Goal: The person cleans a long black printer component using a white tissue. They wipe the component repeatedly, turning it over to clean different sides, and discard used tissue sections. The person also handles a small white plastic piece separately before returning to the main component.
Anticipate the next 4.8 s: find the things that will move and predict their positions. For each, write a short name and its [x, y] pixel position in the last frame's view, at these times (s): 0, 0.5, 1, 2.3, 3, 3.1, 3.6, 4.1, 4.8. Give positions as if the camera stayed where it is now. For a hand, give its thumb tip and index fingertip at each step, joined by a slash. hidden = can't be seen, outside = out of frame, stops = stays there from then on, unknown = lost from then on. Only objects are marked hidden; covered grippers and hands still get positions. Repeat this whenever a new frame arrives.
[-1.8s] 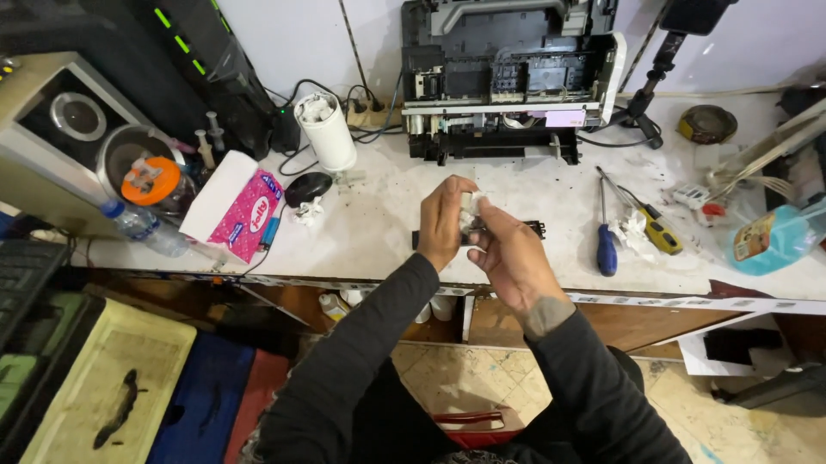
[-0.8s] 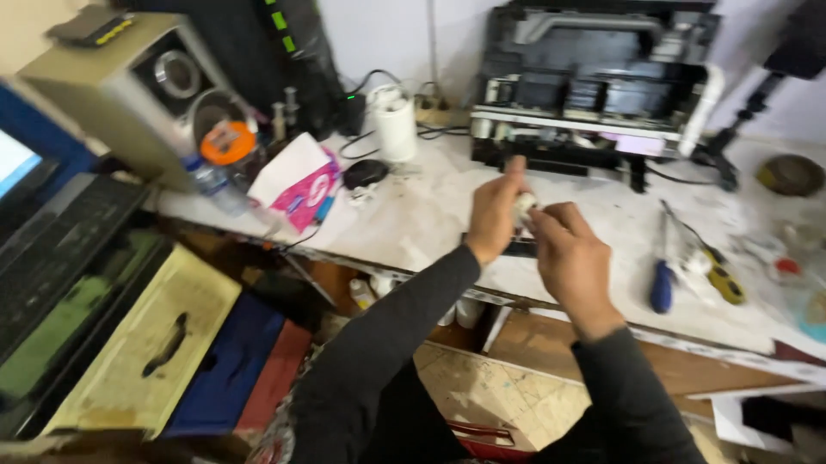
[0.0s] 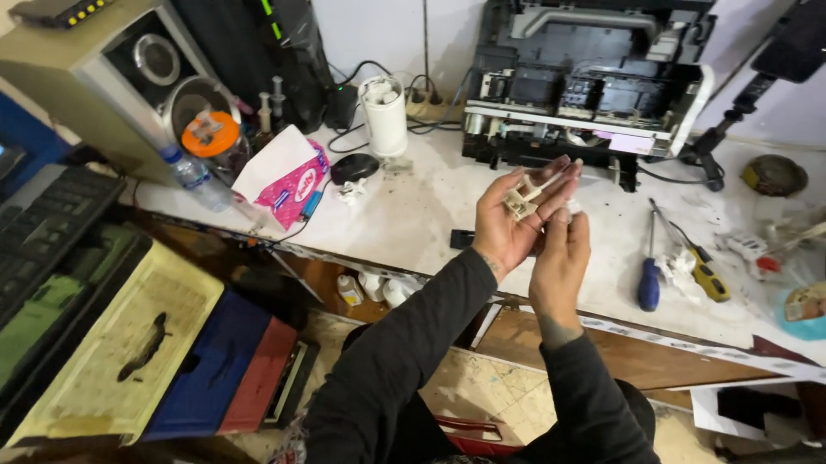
small cream plastic piece: [521, 201] [511, 197] [521, 207] [549, 215] [548, 230] [545, 225] [538, 211] stops
small crumpled white tissue: [572, 206] [594, 199] hidden [575, 222] [593, 210] [599, 215] [593, 217] [568, 220] [587, 228]
left hand: [527, 170]/[556, 168] [507, 176]/[541, 149] [521, 187]/[559, 162] [548, 188]/[561, 204] [551, 208]/[555, 227] [546, 202]/[553, 222] [541, 194]/[564, 210] [527, 190]/[554, 212] [517, 174]/[555, 184]
right hand: [567, 214]/[553, 229] [591, 210]/[596, 190] [536, 219]/[540, 200] [583, 230]/[594, 223] [594, 211]/[594, 209] [608, 212]/[610, 208] [600, 217]/[607, 206] [579, 223]/[579, 219] [597, 232]/[608, 228]

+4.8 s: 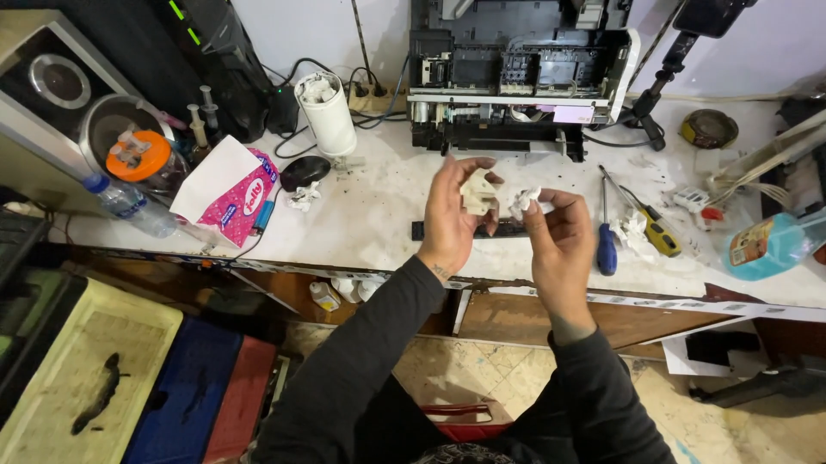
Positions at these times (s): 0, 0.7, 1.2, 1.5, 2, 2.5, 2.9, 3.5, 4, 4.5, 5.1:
small cream plastic piece: [478, 192] [475, 217] [473, 217] [463, 213] [436, 170] [478, 198] [478, 203] [471, 202] [458, 198] [446, 194] [446, 194]
small crumpled white tissue: [524, 201] [515, 220] [509, 234] [539, 223] [558, 240] [538, 219] [490, 203] [551, 215] [584, 222] stops
white tissue sheet: [214, 175] [214, 175] [214, 175] [214, 175] [214, 175] [214, 175] [214, 175] [214, 175] [214, 175] [228, 161] [359, 173]
left hand: [448, 156]/[489, 161] [415, 170]/[502, 180] [413, 164]/[494, 180] [417, 160]/[485, 173] [442, 182]/[441, 145] [482, 205]/[491, 175] [487, 217]/[496, 179] [475, 219]/[480, 183] [464, 216]/[448, 195] [238, 176]/[192, 164] [367, 248]/[380, 246]
right hand: [533, 205]/[543, 199] [482, 236]/[483, 218] [519, 239]/[513, 231] [543, 232]/[539, 225] [558, 252]/[563, 238] [535, 227]/[544, 215] [500, 213]/[499, 191] [553, 200]/[562, 197] [576, 222]/[583, 211] [586, 261]/[590, 255] [528, 273]/[509, 238]

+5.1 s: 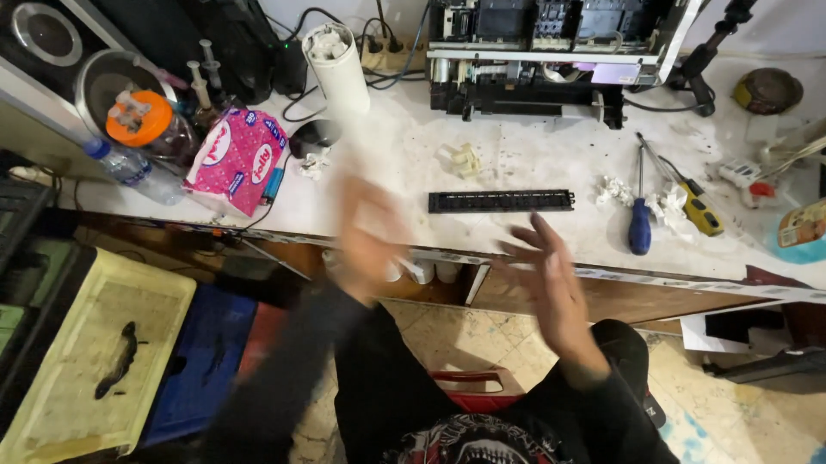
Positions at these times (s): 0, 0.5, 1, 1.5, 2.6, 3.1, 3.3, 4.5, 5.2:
small cream plastic piece: [463, 160] [463, 160] [463, 160] [463, 160] [476, 160] [514, 168] [511, 174] [510, 158] [517, 160]
white tissue sheet: [368, 144] [530, 270] [563, 272] [564, 278] [636, 318] [593, 173] [538, 142] [543, 174] [536, 167]
left hand: [376, 226]/[390, 223] [519, 256]/[529, 216] [556, 300]/[566, 272] [556, 303]/[561, 269] [481, 176]/[482, 147] [526, 185]/[533, 155] [520, 176]/[522, 151] [518, 164]/[523, 139] [511, 175]/[534, 151]
right hand: [553, 256]/[532, 216] [545, 246]/[533, 268] [547, 290]/[539, 279] [544, 308]/[565, 259] [618, 327]/[625, 342] [573, 195]/[584, 190] [520, 165]/[533, 161] [542, 162]/[548, 151] [538, 185]/[520, 176]

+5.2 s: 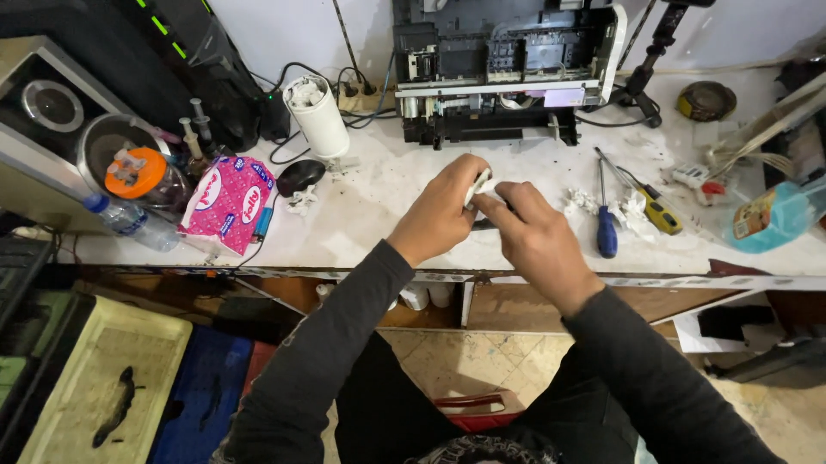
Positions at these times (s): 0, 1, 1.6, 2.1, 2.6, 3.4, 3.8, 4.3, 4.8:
small cream plastic piece: [478, 186] [449, 191] [452, 185] [454, 178] [460, 179] [462, 180] [462, 174] [460, 180] [442, 174]
white tissue sheet: [488, 191] [465, 194] [470, 195] [463, 183] [514, 205] [472, 206] [471, 198] [464, 212] [512, 208]
left hand: [474, 199]/[491, 177] [442, 166]/[459, 185] [430, 157]/[457, 188] [442, 170]/[456, 170] [465, 154]/[456, 164] [453, 164]/[461, 178] [446, 156]/[464, 170] [436, 167]/[458, 180] [421, 148]/[466, 170]
right hand: [496, 206]/[480, 200] [477, 201]/[467, 193] [481, 208]/[470, 198] [471, 210]/[453, 193] [527, 215]/[515, 201] [483, 207]/[468, 192] [475, 199]/[472, 183] [474, 213]/[459, 198] [519, 202]/[517, 204]

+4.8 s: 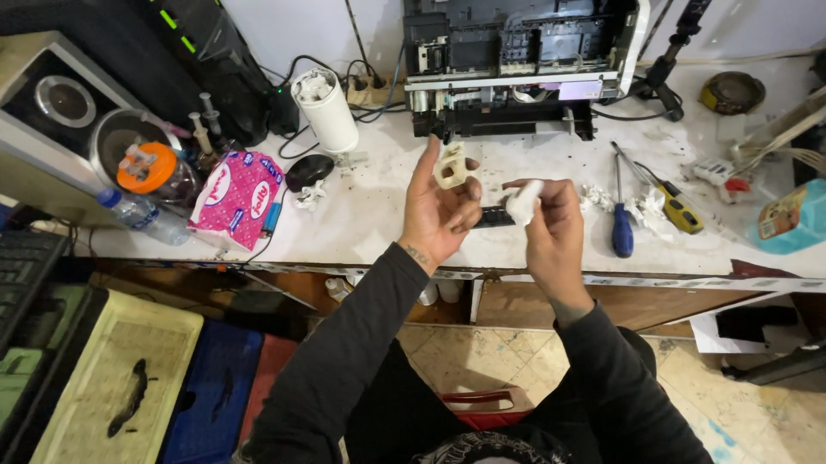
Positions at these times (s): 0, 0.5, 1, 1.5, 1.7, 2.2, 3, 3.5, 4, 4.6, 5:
small cream plastic piece: [450, 166] [457, 182] [448, 175] [447, 176] [447, 173] [448, 164] [451, 189] [449, 191] [444, 190] [450, 189] [460, 190]
white tissue sheet: [523, 202] [507, 196] [492, 200] [478, 203] [472, 205] [526, 186] [506, 184] [494, 182] [458, 182] [477, 177] [511, 160]
left hand: [430, 140]/[476, 162] [446, 152]/[470, 168] [462, 166]/[464, 173] [464, 164]/[472, 182] [472, 172]/[459, 180] [420, 146]/[491, 161] [435, 164]/[459, 165] [436, 172]/[457, 172] [431, 169]/[446, 178] [433, 165]/[453, 183] [464, 183]/[456, 174]
right hand: [530, 195]/[528, 198] [512, 197]/[519, 179] [479, 197]/[467, 195] [476, 188]/[467, 193] [484, 197]/[475, 197] [537, 185]/[537, 172] [459, 206]/[463, 201] [495, 183]/[501, 181] [475, 197]/[453, 193] [488, 181]/[488, 178] [508, 158]/[513, 152]

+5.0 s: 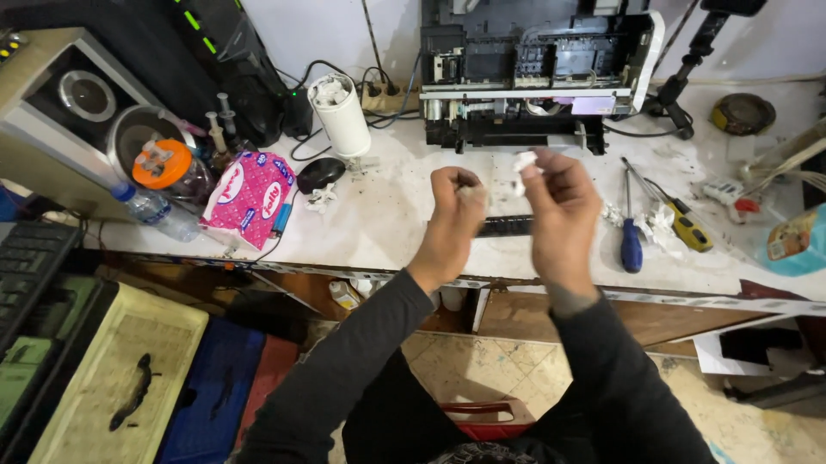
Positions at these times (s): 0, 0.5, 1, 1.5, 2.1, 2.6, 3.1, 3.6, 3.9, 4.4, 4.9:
small cream plastic piece: [472, 197] [474, 204] [475, 202] [426, 174] [391, 154] stops
small crumpled white tissue: [610, 213] [610, 213] [610, 213] [610, 213] [610, 213] [610, 213] [546, 218] [494, 222] stops
white tissue sheet: [524, 170] [542, 193] [492, 208] [593, 264] [539, 238] [474, 225] stops
long black printer component: [498, 227] [498, 227] [498, 227] [498, 227] [498, 227] [474, 218] [466, 224] [468, 219] [462, 217] [457, 221] [442, 224]
crumpled white tissue wad: [658, 226] [658, 226] [658, 226] [658, 226] [658, 226] [658, 226] [658, 226] [658, 226] [656, 211] [554, 211] [526, 202]
left hand: [477, 191]/[469, 182] [498, 218]/[473, 175] [492, 235]/[481, 177] [431, 175]/[420, 160] [446, 226]/[424, 193] [438, 244]/[432, 224] [438, 243]/[430, 223] [440, 245]/[432, 225] [438, 236]/[431, 216] [438, 240]/[430, 222] [435, 242]/[425, 222]
right hand: [521, 168]/[526, 162] [537, 188]/[550, 174] [499, 213]/[501, 202] [593, 261]/[599, 257] [541, 230]/[544, 216] [488, 237]/[473, 235] [558, 205]/[563, 184] [515, 235]/[504, 232] [631, 231]/[641, 222] [547, 216]/[547, 200] [539, 232]/[517, 219]

